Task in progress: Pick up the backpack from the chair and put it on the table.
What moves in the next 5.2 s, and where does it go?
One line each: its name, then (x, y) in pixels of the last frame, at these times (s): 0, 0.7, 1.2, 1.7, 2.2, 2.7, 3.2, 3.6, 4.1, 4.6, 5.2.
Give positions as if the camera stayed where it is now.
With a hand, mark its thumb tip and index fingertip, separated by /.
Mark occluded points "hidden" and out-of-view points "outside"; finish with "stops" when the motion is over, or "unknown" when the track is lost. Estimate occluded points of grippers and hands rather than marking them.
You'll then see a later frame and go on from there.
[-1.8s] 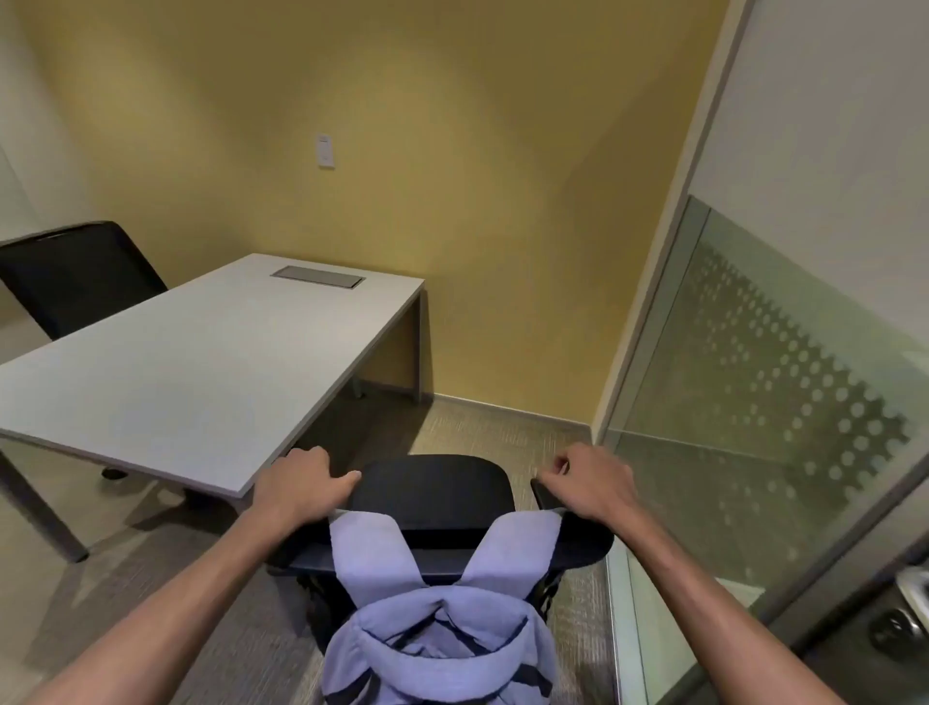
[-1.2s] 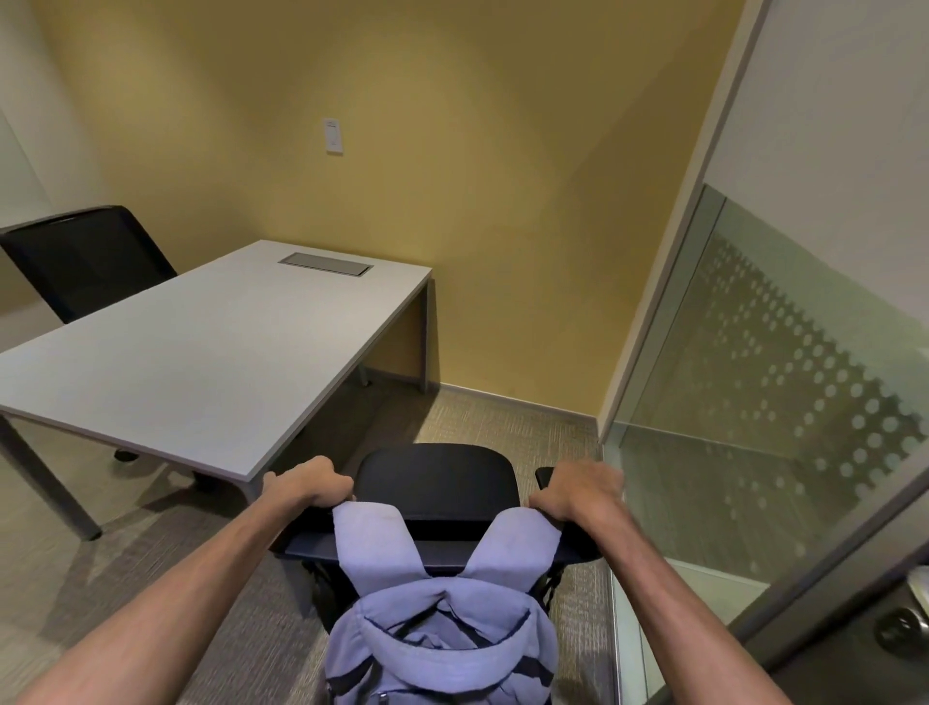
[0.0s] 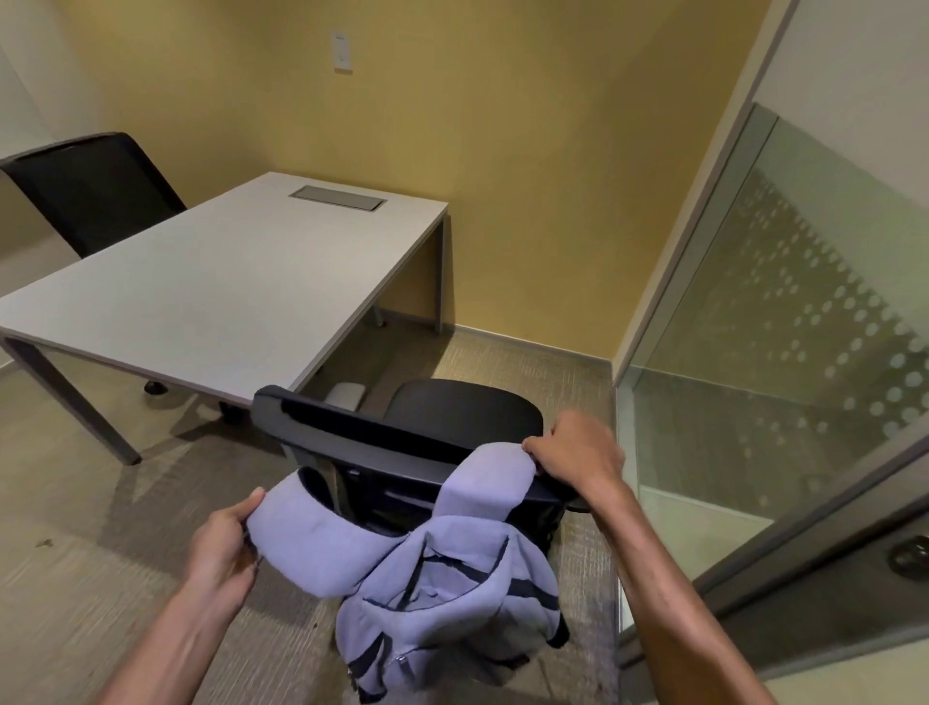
gray backpack: (450, 603) (530, 612) (675, 513) (778, 413) (774, 301) (650, 204) (552, 217) (527, 209) (504, 190) (474, 240) (535, 232)
black office chair with armrests: (428, 454) (453, 463) stops
left hand: (262, 494)/(270, 489) (363, 481)/(354, 496) (590, 667)/(547, 507) (631, 361)/(618, 416) (726, 53)/(727, 92) outside/(586, 8) outside/(478, 38) outside/(443, 36) (400, 97)/(396, 110) (401, 232)/(392, 220) (469, 222)/(455, 221)
right hand: (536, 443)/(556, 456) (637, 437)/(643, 442) (861, 173)/(907, 198) outside outside (857, 116)/(795, 121) (775, 170)/(759, 162) (751, 132)/(690, 127) (619, 193)/(624, 198) (584, 222)/(582, 228) (621, 229)/(618, 236)

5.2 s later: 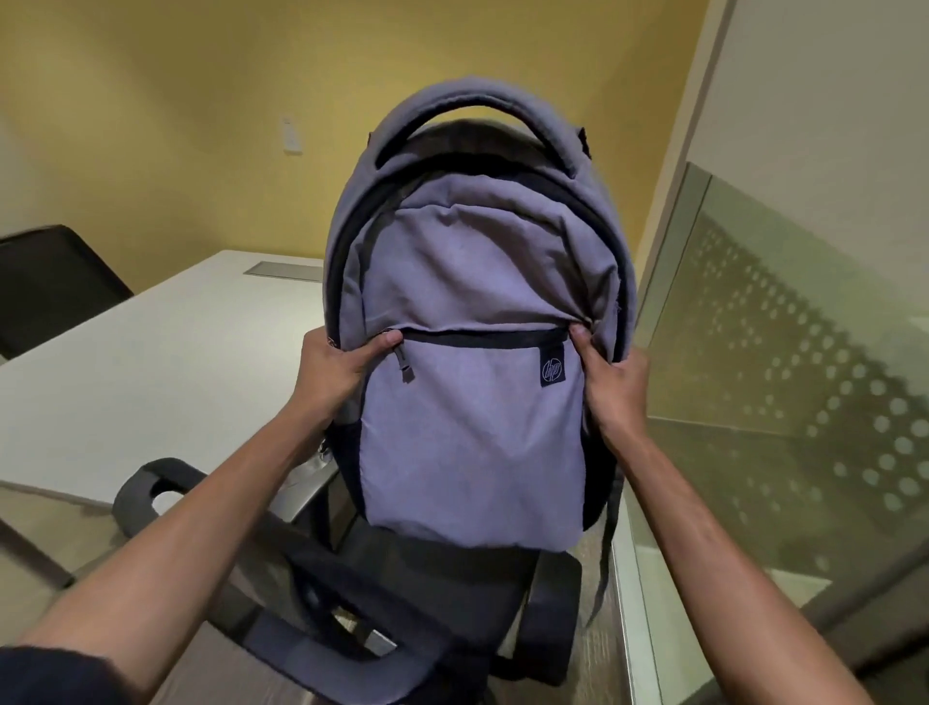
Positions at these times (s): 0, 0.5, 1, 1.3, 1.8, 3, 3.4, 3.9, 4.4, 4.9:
gray backpack: (473, 342) (501, 308) (489, 268) (478, 245) (479, 230) (468, 203) (441, 200) (409, 193) (364, 203) (355, 223)
left hand: (401, 330)/(388, 327) (441, 299)/(415, 301) (442, 254)/(413, 261) (446, 240)/(408, 253) (443, 215)/(406, 228) (432, 180)/(417, 193) (409, 177)/(392, 193) (375, 170)/(370, 179) (332, 183)/(329, 195) (327, 197)/(321, 208)
right hand: (571, 323)/(569, 333) (579, 292)/(578, 302) (551, 242)/(552, 264) (524, 223)/(525, 244) (523, 199)/(527, 226) (495, 178)/(499, 201) (464, 183)/(470, 201) (432, 177)/(436, 193) (391, 194)/(398, 202) (377, 208)/(381, 216)

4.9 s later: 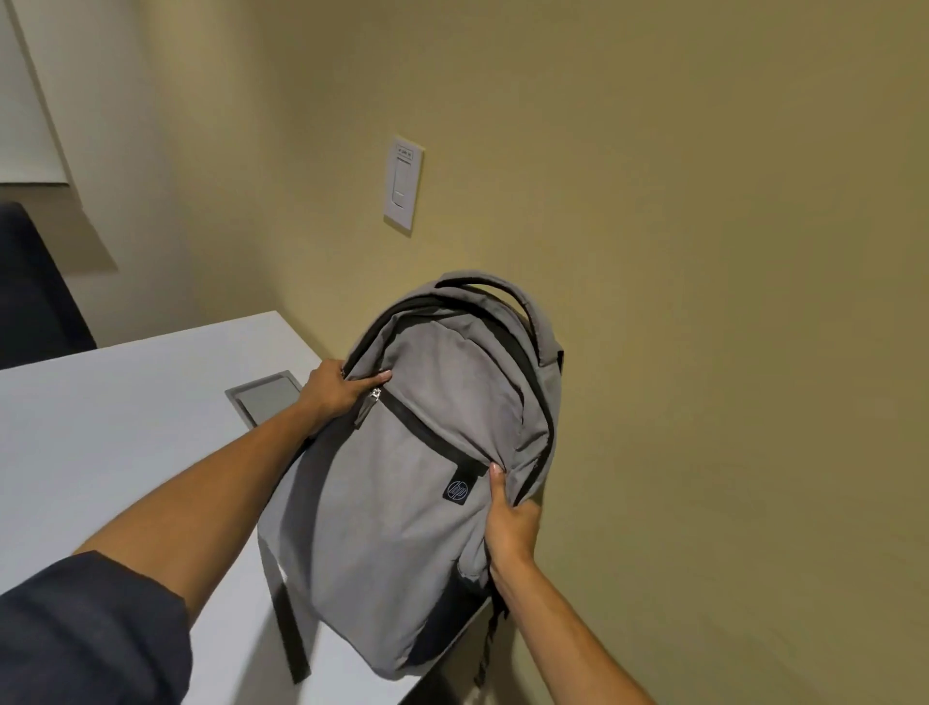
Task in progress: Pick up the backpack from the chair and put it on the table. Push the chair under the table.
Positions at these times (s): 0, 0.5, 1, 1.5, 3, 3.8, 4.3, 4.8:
gray backpack: (417, 472) (413, 471) (404, 475) (358, 538) stops
left hand: (390, 371)/(371, 383) (393, 375)/(352, 368) (366, 388)/(335, 364) (377, 609)/(332, 587) unknown
right hand: (495, 460)/(495, 486) (477, 456)/(495, 471) (511, 463)/(558, 429) (602, 612)/(601, 617) unknown

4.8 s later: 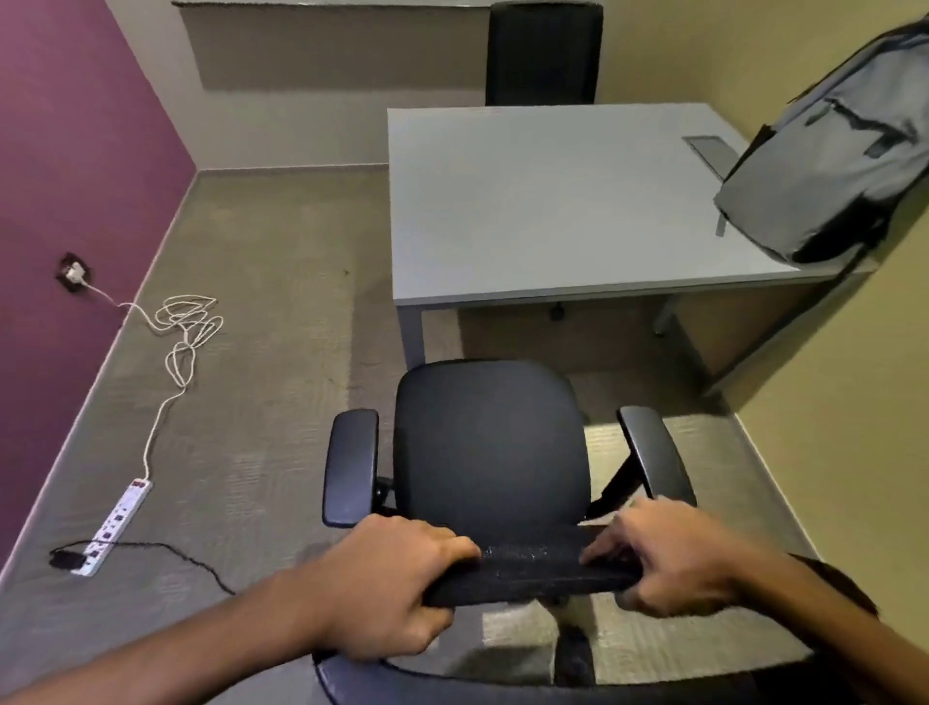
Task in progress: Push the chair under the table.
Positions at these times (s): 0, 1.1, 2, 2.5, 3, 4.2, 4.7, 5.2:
black office chair with armrests: (501, 523) (353, 515) (363, 452) (535, 436) (640, 402) (703, 290) (736, 278) (727, 263)
left hand: (443, 610)/(483, 557) (252, 517)/(283, 482) (313, 415)/(321, 400) (506, 496)/(503, 408) (690, 454)/(614, 396) (818, 290)/(736, 273) (787, 235)/(709, 245) (781, 229)/(702, 222)
right hand: (616, 593)/(561, 554) (318, 589)/(397, 559) (283, 513)/(401, 504) (588, 538)/(672, 491) (758, 470)/(788, 430) (835, 298)/(836, 264) (818, 255)/(809, 230) (807, 221)/(801, 207)

